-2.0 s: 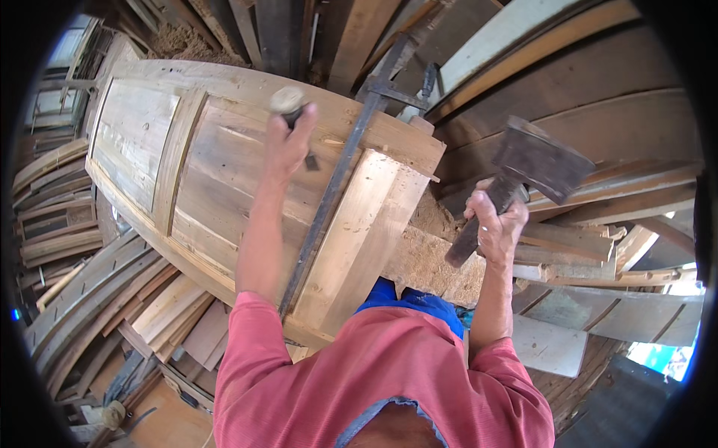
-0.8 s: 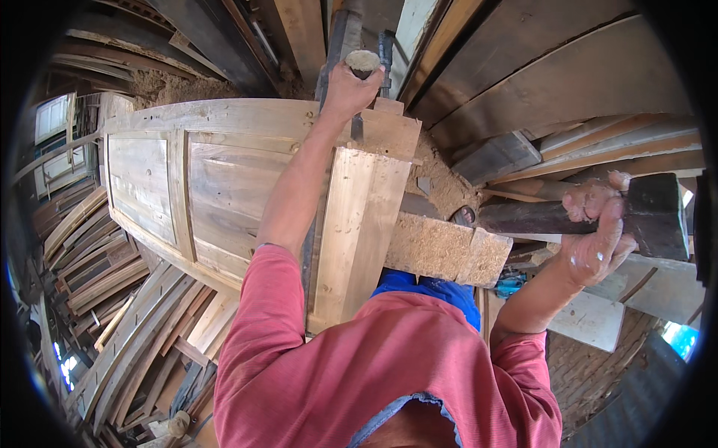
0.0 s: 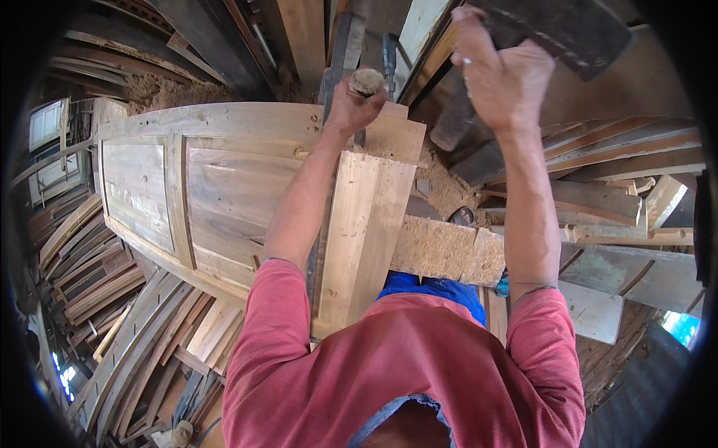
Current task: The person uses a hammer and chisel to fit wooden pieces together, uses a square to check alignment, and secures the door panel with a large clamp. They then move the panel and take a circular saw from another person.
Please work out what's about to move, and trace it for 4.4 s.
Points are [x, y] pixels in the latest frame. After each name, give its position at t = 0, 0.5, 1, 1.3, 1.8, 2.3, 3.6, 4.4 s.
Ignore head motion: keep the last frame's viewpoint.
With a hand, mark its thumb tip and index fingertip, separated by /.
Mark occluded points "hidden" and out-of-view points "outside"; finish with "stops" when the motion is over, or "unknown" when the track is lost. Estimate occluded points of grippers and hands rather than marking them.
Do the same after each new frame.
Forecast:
hatchet-style hammer with dark handle: [522, 45] [516, 150] [572, 182] [487, 145] [494, 193] [290, 173] [243, 260] [397, 132]
chisel with mushroomed handle: [363, 101] [405, 92] [429, 111] [430, 114] [306, 155] [329, 180] [329, 189] [304, 253]
left hand: [386, 90]/[381, 89] [436, 88]/[424, 75] [441, 118]/[440, 104] [440, 117]/[438, 104] [288, 158]/[278, 153] [319, 191]/[311, 190] [324, 189]/[314, 186] [268, 244]/[273, 235]
right hand: [451, 20]/[465, 51] [486, 149]/[486, 153] [571, 154]/[566, 154] [477, 146]/[480, 150] [471, 190]/[473, 191] [278, 198]/[299, 185] [257, 257]/[250, 248] [381, 152]/[400, 142]

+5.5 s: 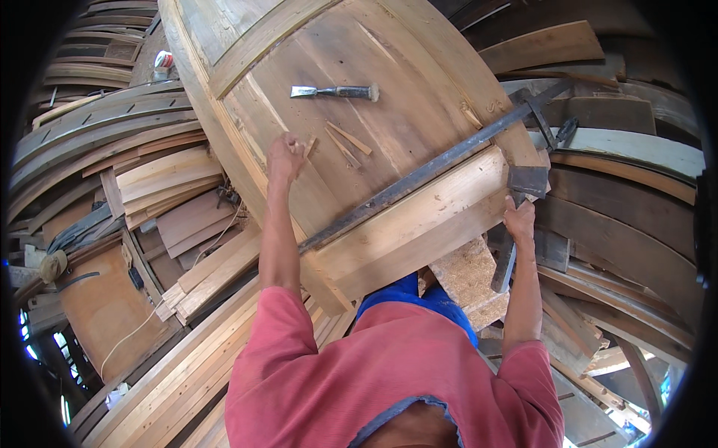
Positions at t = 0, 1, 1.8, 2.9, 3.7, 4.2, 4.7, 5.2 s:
hatchet-style hammer with dark handle: [523, 196] [528, 220] [604, 276] [585, 216] [594, 275] [539, 197] [500, 273] [557, 263]
chisel with mushroomed handle: [334, 92] [334, 92] [334, 92] [334, 92] [334, 92] [334, 92] [332, 93] [526, 125]
tapered wooden peg: [342, 148] [367, 147] [532, 184] [528, 190] [528, 190] hidden hidden hidden
left hand: [301, 145]/[293, 140] [372, 153]/[370, 142] [514, 183]/[519, 175] [458, 243]/[465, 203] [459, 242]/[467, 202] [461, 243]/[471, 203] [343, 109]/[348, 84] [527, 135]/[523, 127]
right hand: [507, 198]/[515, 202] [517, 213]/[514, 219] [592, 263]/[585, 263] [575, 211]/[574, 219] [578, 231]/[577, 225] [529, 219]/[539, 222] [485, 277]/[484, 284] [542, 264]/[538, 266]

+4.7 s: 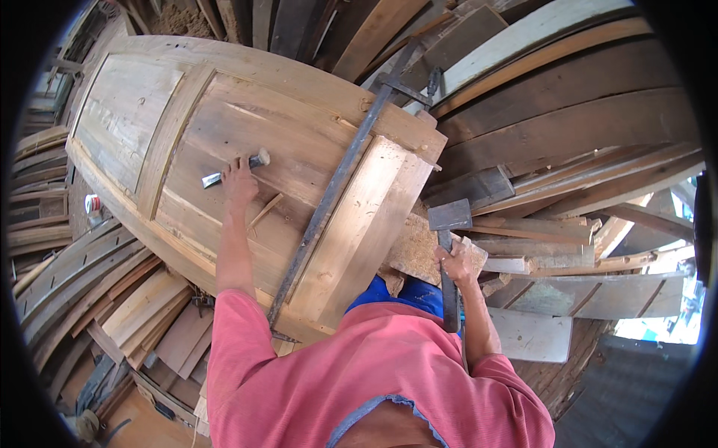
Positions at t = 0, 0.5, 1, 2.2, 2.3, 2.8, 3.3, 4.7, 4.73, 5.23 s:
hatchet-style hammer with dark handle: [448, 235] [486, 195] [595, 220] [519, 163] [537, 181] [573, 231] [518, 216] [264, 136] [261, 130] [309, 101]
chisel with mushroomed handle: [236, 169] [375, 108] [460, 124] [473, 135] [482, 149] [464, 163] [476, 130] [377, 153] [379, 152] [362, 163]
left hand: [251, 178]/[245, 156] [386, 114]/[381, 110] [468, 127]/[463, 120] [478, 141]/[476, 134] [481, 158]/[483, 150] [481, 177]/[484, 168] [481, 141]/[476, 129] [376, 147]/[370, 144] [378, 145]/[372, 143] [355, 151]/[350, 153]
right hand: [437, 246]/[440, 252] [470, 204]/[470, 208] [582, 215]/[580, 213] [511, 177]/[513, 178] [525, 187]/[524, 189] [565, 219]/[562, 220] [505, 222]/[505, 226] [303, 137]/[290, 124] [310, 138]/[298, 125] [337, 120]/[330, 101]

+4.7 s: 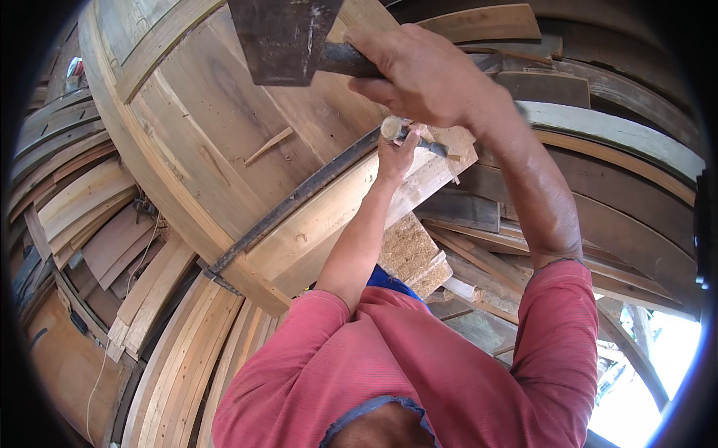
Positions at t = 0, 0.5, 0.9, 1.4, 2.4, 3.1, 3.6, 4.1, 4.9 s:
hatchet-style hammer with dark handle: [325, 54] [406, 56] [482, 175] [452, 168] [436, 206] [441, 157] [383, 231] [264, 345] [271, 376]
chisel with mushroomed handle: [417, 139] [398, 142] [336, 141] [310, 112] [242, 66] stops
tapered wooden peg: [268, 146] [268, 146] [268, 146] [268, 141] [267, 130] [239, 285] [234, 282] [250, 277] [269, 292]
left hand: [416, 130]/[411, 125] [395, 125]/[387, 124] [348, 98]/[340, 98] [317, 117]/[327, 92] [272, 128]/[264, 125] [246, 279]/[243, 277] [237, 268]/[232, 265] [261, 264]/[250, 259] [287, 278]/[284, 271]
right hand: [382, 95]/[372, 73] [427, 97]/[427, 70] [463, 175]/[471, 174] [446, 187]/[454, 188] [420, 211]/[428, 217] [433, 177]/[445, 173] [373, 243]/[380, 242] [262, 359]/[265, 337] [242, 374]/[232, 359]

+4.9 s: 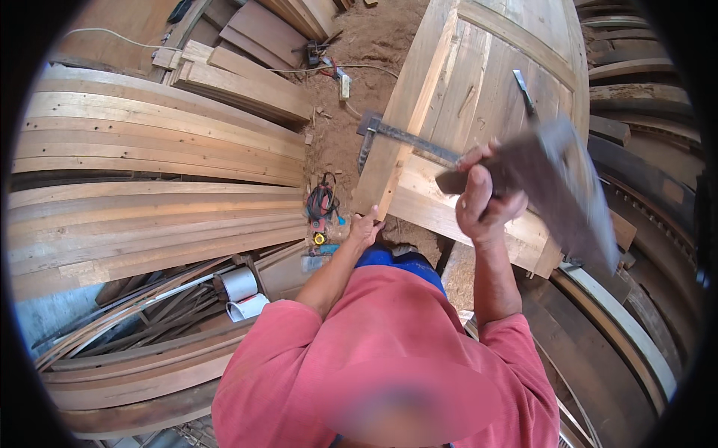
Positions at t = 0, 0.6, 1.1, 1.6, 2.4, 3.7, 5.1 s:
hatchet-style hammer with dark handle: [527, 185] [492, 192] [413, 182] [460, 217] [441, 220] [561, 256] [495, 227]
chisel with mushroomed handle: [525, 96] [525, 96] [525, 96] [525, 96] [520, 116] [446, 157] [428, 129]
left hand: [376, 206]/[374, 202] [376, 207]/[374, 204] [375, 209]/[375, 212] [432, 136]/[430, 124] [521, 121]/[531, 116] [462, 166]/[454, 161] [444, 133]/[441, 126]
right hand: [461, 164]/[466, 151] [438, 177]/[442, 172] [418, 203]/[429, 199] [444, 235]/[446, 240] [431, 234]/[435, 242] [543, 234]/[538, 235] [475, 232]/[477, 233]

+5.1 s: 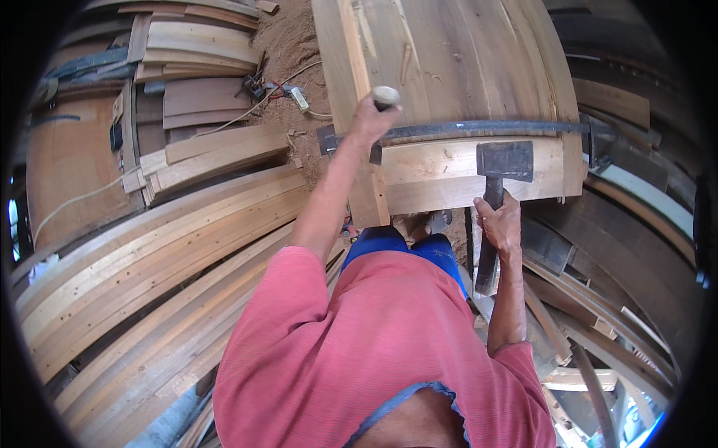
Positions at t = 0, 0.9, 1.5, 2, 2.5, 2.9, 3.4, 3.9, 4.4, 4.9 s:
hatchet-style hammer with dark handle: [497, 185] [224, 157] [296, 144] [395, 171] [441, 203] [454, 221] [465, 158] [507, 216] [428, 230] [442, 231]
chisel with mushroomed handle: [381, 118] [328, 165] [347, 165] [300, 122] [465, 55] stops
tapered wooden peg: [406, 59] [406, 59] [406, 59] [406, 59] [403, 64] [399, 67] [366, 194] [362, 214] [368, 229] [368, 229]
left hand: [399, 111]/[394, 105] [324, 152]/[320, 155] [341, 151]/[339, 153] [320, 117]/[314, 111] [426, 67]/[425, 53] [406, 82]/[398, 80] [369, 182]/[367, 179] [376, 189]/[373, 186] [358, 205]/[335, 194] [367, 195]/[366, 194]
right hand: [478, 201]/[482, 199] [242, 153]/[246, 145] [303, 137]/[302, 137] [398, 181]/[406, 173] [435, 223]/[445, 221] [446, 236]/[451, 235] [447, 176]/[452, 180] [466, 234]/[465, 220] [409, 236]/[412, 219] [407, 239]/[410, 223]

